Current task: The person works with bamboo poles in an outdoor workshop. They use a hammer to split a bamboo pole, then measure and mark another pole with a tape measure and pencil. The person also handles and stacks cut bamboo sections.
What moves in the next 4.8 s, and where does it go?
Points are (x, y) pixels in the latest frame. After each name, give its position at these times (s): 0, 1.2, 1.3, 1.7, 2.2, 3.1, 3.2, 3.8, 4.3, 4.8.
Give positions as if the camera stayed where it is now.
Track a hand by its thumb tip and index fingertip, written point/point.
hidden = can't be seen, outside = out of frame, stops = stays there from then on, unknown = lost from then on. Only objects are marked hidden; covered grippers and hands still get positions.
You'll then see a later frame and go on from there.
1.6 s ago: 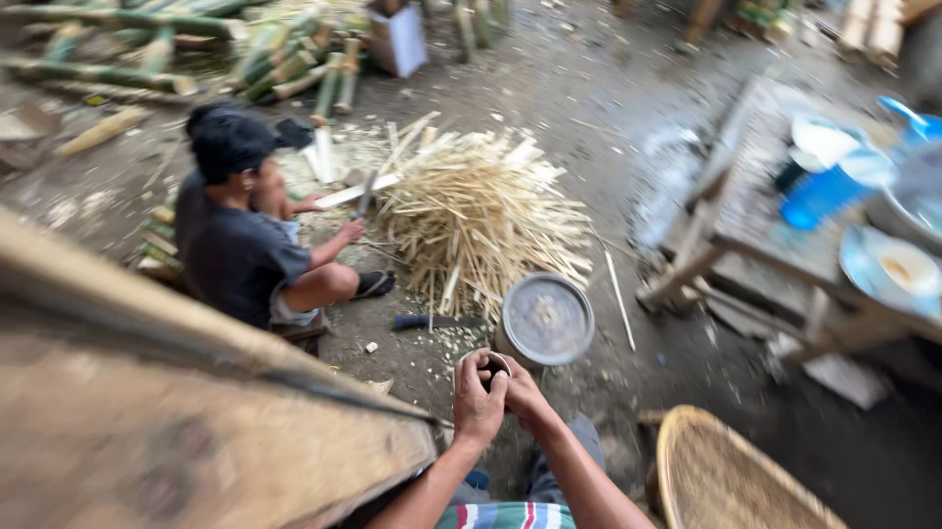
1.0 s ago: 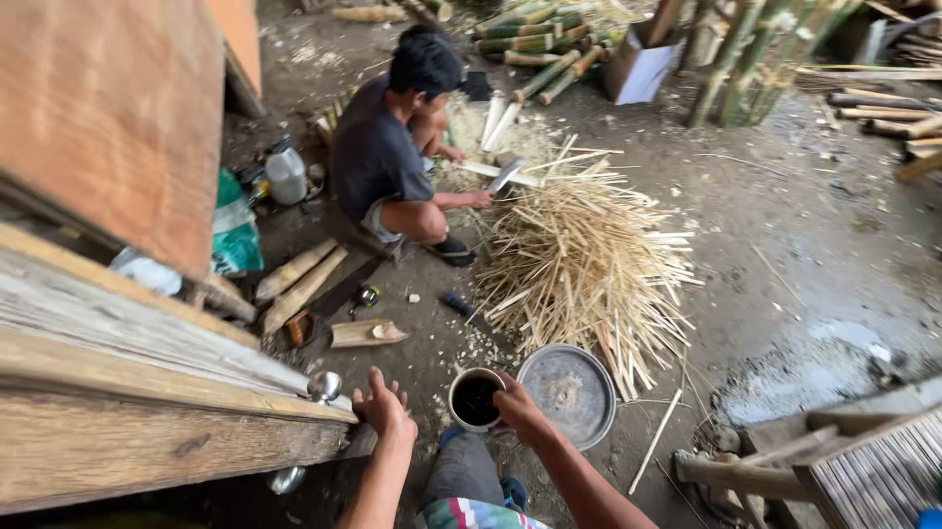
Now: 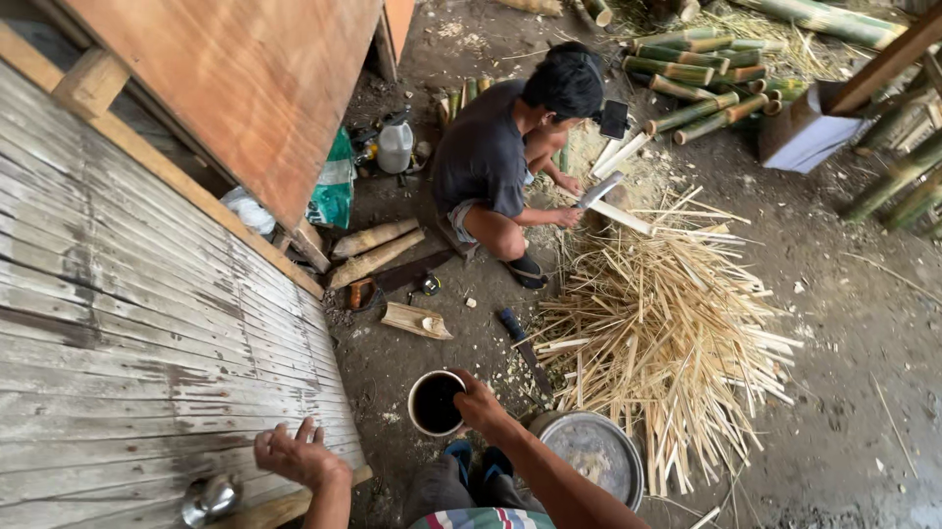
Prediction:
small white and blue can of nails: (437, 403) (396, 349) (399, 338) (402, 331) (318, 362) (500, 454) (572, 477) (674, 522) (622, 470) (536, 429)
plastic bucket with gray lid: (586, 461) (586, 461) (586, 461) (586, 461) (586, 461) (586, 461) (586, 461) (586, 461) (577, 470) (520, 469)
left hand: (268, 435)/(261, 435) (368, 345)/(379, 345) (373, 336)/(384, 336) (376, 329)/(387, 330) (296, 370)/(305, 368) (486, 443)/(489, 425) (549, 459)/(555, 444) (592, 508)/(573, 490) (541, 467)/(507, 449) (503, 463)/(486, 448)
right hand: (458, 400)/(446, 371) (409, 327)/(412, 322) (411, 316)/(416, 310) (413, 308)/(416, 304) (326, 339)/(325, 338) (523, 461)/(515, 438) (598, 489)/(596, 461) outside/(687, 520) (648, 475)/(632, 469) (554, 427)/(544, 427)

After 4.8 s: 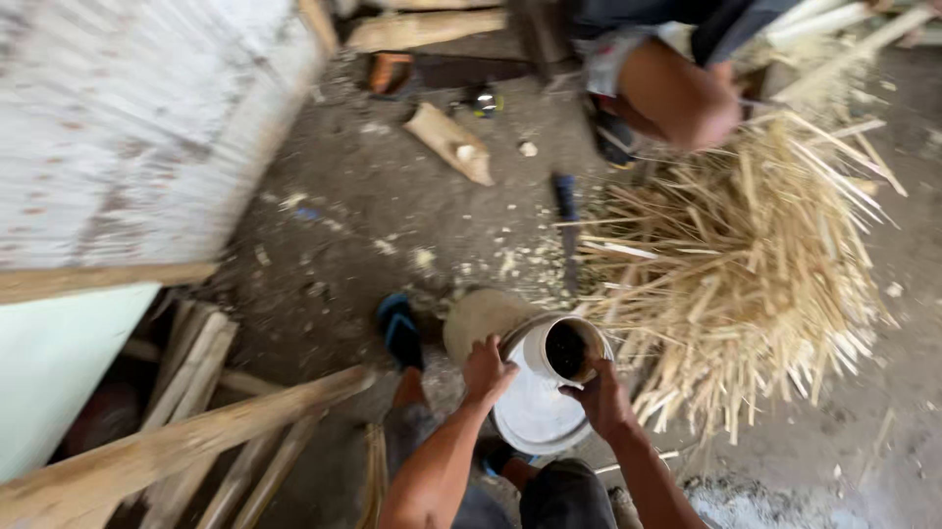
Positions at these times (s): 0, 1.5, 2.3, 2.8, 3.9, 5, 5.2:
small white and blue can of nails: (568, 350) outside outside outside outside outside outside
plastic bucket with gray lid: (527, 382) (386, 347) hidden hidden hidden hidden hidden
left hand: (507, 364)/(492, 340) (767, 498)/(721, 416) outside outside outside outside outside
right hand: (597, 360)/(578, 350) (808, 515)/(771, 459) outside outside outside outside outside

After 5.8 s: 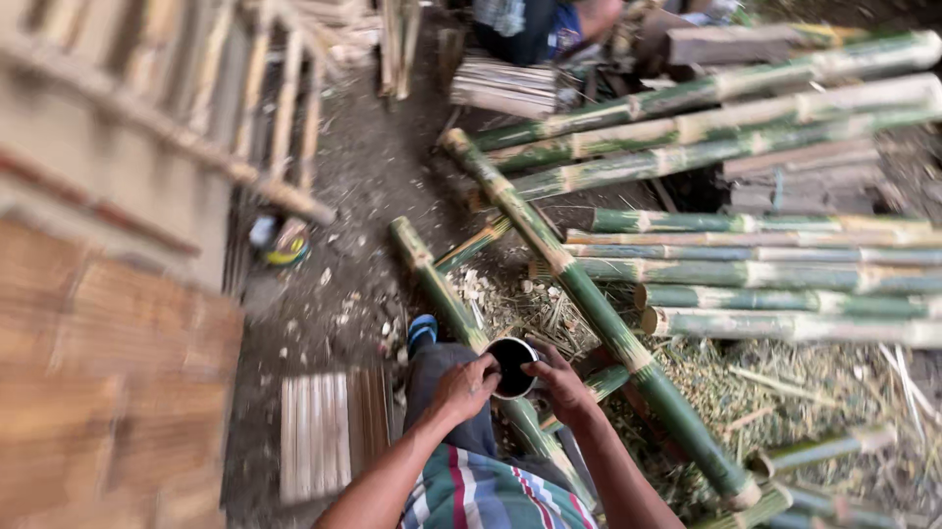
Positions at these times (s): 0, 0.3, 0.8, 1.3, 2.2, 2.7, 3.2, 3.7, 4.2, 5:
small white and blue can of nails: (509, 367) (468, 287) (453, 257) (477, 283) (504, 317) (511, 337) stops
claw hammer with wooden handle: (473, 434) (473, 434) (473, 434) (473, 434) (473, 423) (471, 442) (485, 334) (466, 298) (455, 295) (451, 290)
left hand: (497, 377)/(496, 370) (456, 292)/(459, 290) (442, 263)/(442, 262) (464, 286)/(465, 285) (496, 317)/(496, 317) (504, 336)/(504, 337) (472, 253)/(477, 251) (432, 264)/(432, 263) (434, 266)/(436, 263) (427, 284)/(440, 259)
right hand: (529, 368)/(526, 342) (479, 297)/(490, 288) (456, 288)/(459, 290) (450, 319)/(451, 321) (470, 379)/(473, 381) (461, 408)/(463, 408) (459, 320)/(462, 316) (442, 295)/(447, 295) (434, 291)/(440, 290) (432, 289)/(437, 289)

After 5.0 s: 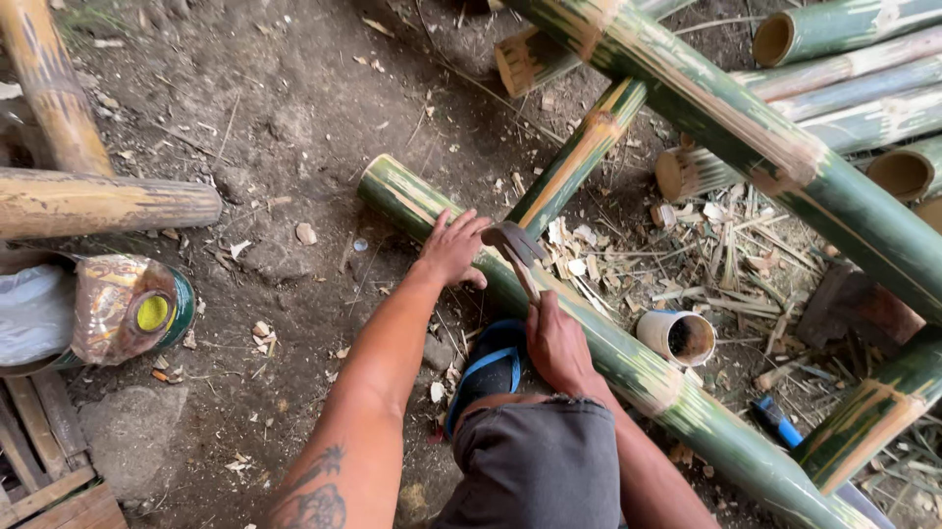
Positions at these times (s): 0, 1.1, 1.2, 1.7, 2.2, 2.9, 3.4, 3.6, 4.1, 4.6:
claw hammer with wooden handle: (524, 273) (532, 276) (533, 267) (682, 358) (709, 393) (690, 263) (712, 127) (697, 124) (680, 105) (706, 114)
left hand: (484, 284)/(490, 222) (482, 286)/(492, 223) (481, 287)/(493, 223) (661, 294)/(657, 294) (672, 344)/(666, 345) (632, 139)/(628, 135) (653, 59)/(641, 60) (650, 67)/(642, 63) (645, 70)/(642, 65) (612, 75)/(630, 27)
right hand: (532, 312)/(543, 308) (537, 305)/(550, 298) (536, 303)/(551, 303) (676, 374)/(682, 380) (706, 401)/(701, 411) (685, 274)/(685, 285) (712, 146)/(707, 150) (696, 136)/(711, 114) (689, 135)/(694, 144) (703, 120)/(711, 107)

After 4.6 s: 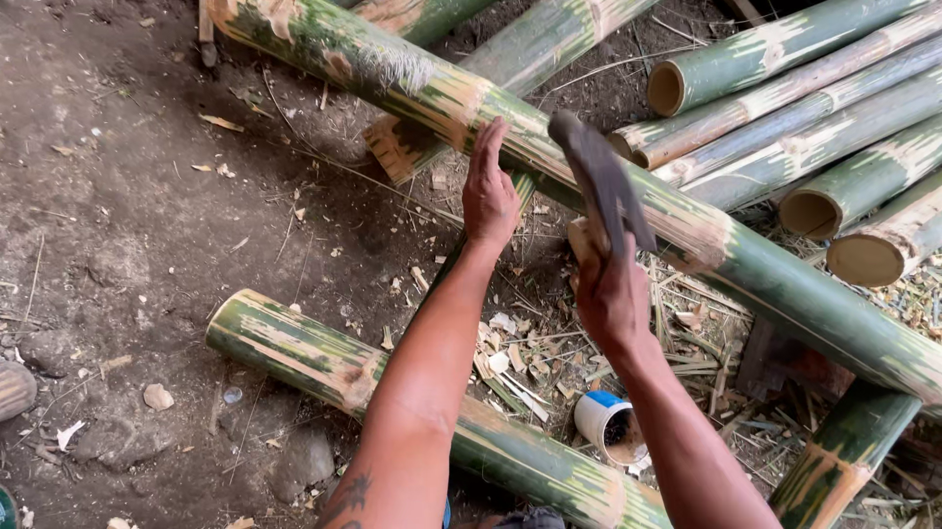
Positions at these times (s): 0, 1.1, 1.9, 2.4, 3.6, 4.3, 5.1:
claw hammer with wooden handle: (601, 213) (622, 234) outside outside outside outside outside
left hand: (494, 170)/(499, 123) (491, 176)/(499, 127) (586, 402)/(578, 401) (705, 471)/(715, 455) outside outside outside
right hand: (593, 240)/(601, 219) (620, 278)/(634, 274) outside outside outside outside outside

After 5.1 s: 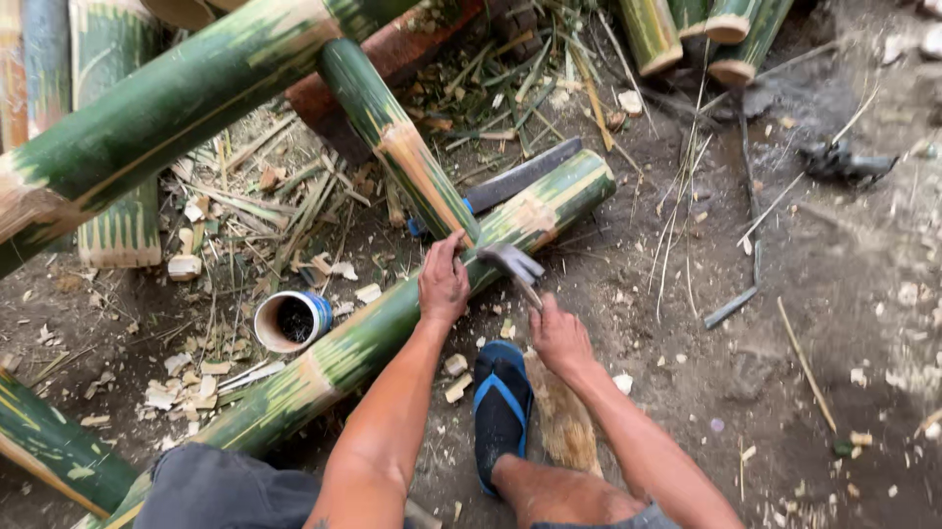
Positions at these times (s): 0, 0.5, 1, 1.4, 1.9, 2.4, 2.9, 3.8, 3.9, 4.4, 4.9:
claw hammer with wooden handle: (525, 285) (526, 252) (435, 293) (432, 289) (427, 230) (407, 52) (374, 26) (359, 14) (376, 40) (413, 68) (576, 326)
left hand: (454, 266)/(460, 237) (453, 263)/(458, 235) (285, 323)/(279, 312) (309, 316)/(312, 319) (295, 173)/(299, 156) (320, 7)/(309, 7) (330, 16)/(319, 12) (296, 52)/outside (301, 55)/outside (299, 43)/outside (394, 294)/(399, 256)
right hand: (534, 314)/(544, 307) (530, 282)/(544, 284) (447, 317)/(462, 313) (441, 316)/(457, 315) (429, 256)/(439, 269) (417, 103)/(421, 111) (381, 66)/(394, 67) (381, 67)/(397, 67) (379, 71)/(388, 65) (428, 110)/(441, 107) (580, 355)/(596, 348)

